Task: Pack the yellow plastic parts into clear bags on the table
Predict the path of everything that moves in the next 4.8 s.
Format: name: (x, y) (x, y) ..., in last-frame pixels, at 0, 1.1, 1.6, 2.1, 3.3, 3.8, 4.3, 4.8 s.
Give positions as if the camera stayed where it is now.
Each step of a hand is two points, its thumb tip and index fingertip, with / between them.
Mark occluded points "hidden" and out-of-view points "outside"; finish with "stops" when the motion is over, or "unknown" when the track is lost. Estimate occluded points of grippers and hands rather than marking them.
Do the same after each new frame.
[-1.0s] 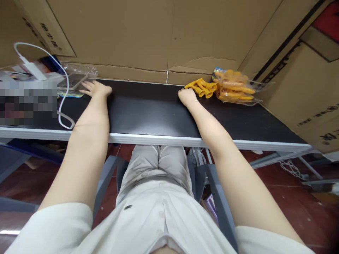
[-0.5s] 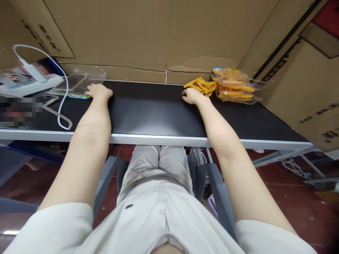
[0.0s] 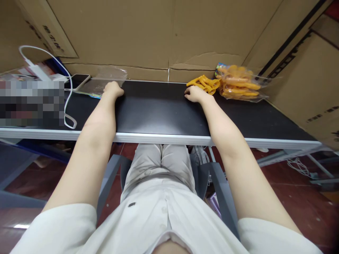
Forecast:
clear plastic bag with colorful header: (108, 80) (158, 90) (160, 87) (156, 87) (148, 86) (146, 86) (142, 87) (137, 87)
yellow plastic toy part: (195, 82) (195, 82) (195, 82) (195, 82) (195, 83) (183, 72) (169, 91) (170, 92)
left hand: (123, 93)/(119, 89) (159, 97)/(155, 98) (150, 95)/(154, 96) (147, 93)/(148, 94) (146, 93)/(143, 87) (145, 90)/(141, 85) (146, 92)/(141, 85) (159, 94)/(153, 88)
right hand: (187, 96)/(184, 95) (181, 94)/(173, 80) (179, 92)/(172, 87) (197, 89)/(198, 86) (198, 91)/(201, 88) (185, 80)/(188, 76) (173, 96)/(176, 91) (174, 99)/(176, 95)

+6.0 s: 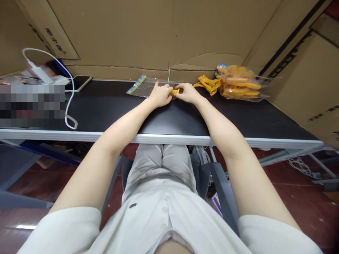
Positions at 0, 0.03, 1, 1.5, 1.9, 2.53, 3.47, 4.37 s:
clear plastic bag with colorful header: (147, 87) (147, 88) (163, 91) (167, 93) (168, 92) (168, 92) (168, 92) (171, 94)
yellow plastic toy part: (175, 92) (175, 92) (168, 93) (164, 94) (160, 93) (159, 93) hidden (159, 95)
left hand: (169, 97)/(173, 94) (170, 96)/(173, 94) (147, 80)/(150, 85) (152, 86)/(154, 89) (147, 79)/(147, 82) (143, 78)/(143, 82) (142, 78)/(145, 82) (152, 83)/(155, 90)

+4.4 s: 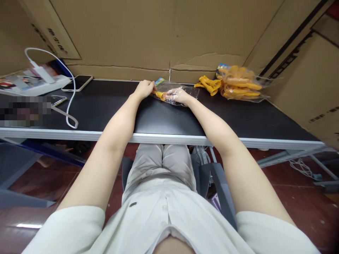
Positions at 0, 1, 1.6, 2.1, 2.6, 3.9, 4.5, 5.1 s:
clear plastic bag with colorful header: (172, 94) (160, 89) (160, 89) (160, 89) (159, 89) (167, 92) (173, 95) (175, 95)
yellow plastic toy part: (160, 95) (151, 92) (151, 92) (151, 92) (151, 92) (158, 95) (165, 98) (165, 98)
yellow plastic toy part: hidden (204, 82) (188, 73) (181, 85) (173, 91) (176, 93) (173, 91) (170, 88)
left hand: (154, 83)/(156, 90) (142, 88)/(143, 87) (144, 89)/(143, 87) (144, 90)/(143, 87) (144, 89)/(143, 88) (150, 90)/(151, 89) (160, 87)/(161, 94) (161, 86)/(162, 88)
right hand: (160, 99)/(164, 98) (206, 89)/(208, 82) (191, 83)/(190, 74) (184, 90)/(180, 83) (175, 97)/(172, 90) (173, 98)/(177, 95) unknown

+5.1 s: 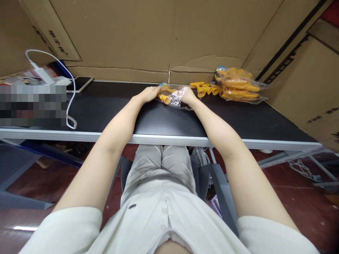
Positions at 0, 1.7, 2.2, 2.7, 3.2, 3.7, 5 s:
clear plastic bag with colorful header: (174, 96) (170, 95) (167, 92) (167, 92) (165, 92) (164, 92) (168, 95)
yellow plastic toy part: (165, 99) (162, 97) (156, 95) (155, 95) (155, 95) (155, 95) (157, 98)
yellow plastic toy part: (169, 90) (165, 90) (158, 88) (158, 88) (157, 88) (157, 88) (161, 90)
yellow plastic toy part: (198, 85) (198, 85) (196, 86) (189, 91) (189, 87) (183, 88) (180, 97)
left hand: (160, 87)/(162, 90) (157, 85)/(158, 88) (149, 83)/(148, 86) (151, 83)/(149, 86) (150, 84)/(148, 88) stops
right hand: (173, 93)/(176, 95) (167, 101)/(169, 101) (200, 93)/(199, 88) (191, 93)/(186, 90) (187, 93)/(186, 85) (181, 94)/(178, 84) (183, 96)/(182, 94)

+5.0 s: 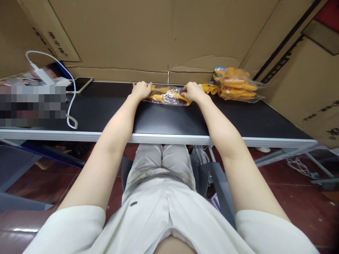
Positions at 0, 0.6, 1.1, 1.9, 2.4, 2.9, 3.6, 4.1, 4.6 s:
yellow plastic toy part: (180, 97) (178, 96) (177, 93) (176, 93) (175, 92) (171, 93) (165, 91) stops
left hand: (150, 83)/(149, 89) (154, 86)/(152, 81) (158, 91)/(159, 91) (157, 88)/(157, 91) (155, 86)/(157, 91) (151, 82)/(151, 87) (153, 85)/(153, 87) stops
right hand: (182, 95)/(181, 93) (179, 104)/(183, 101) (182, 97)/(183, 95) (183, 96)/(182, 95) (185, 97)/(182, 95) (177, 98)/(176, 97) (172, 96)/(175, 93) (170, 97)/(172, 94) (171, 98)/(171, 95)

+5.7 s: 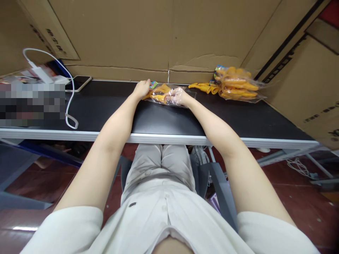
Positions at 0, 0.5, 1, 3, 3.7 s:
clear plastic bag with colorful header: (168, 95) (170, 95) (169, 93) (162, 91) (168, 92)
yellow plastic toy part: (198, 86) (198, 86) (198, 86) (178, 91) (172, 94)
left hand: (150, 79)/(153, 84) (158, 82)/(161, 87) (157, 82)/(159, 88) (149, 83)/(150, 87) (154, 82)/(157, 85)
right hand: (162, 100)/(165, 101) (161, 99)/(164, 99) (176, 90)/(178, 90) (184, 94)/(184, 91) (174, 96)/(175, 91)

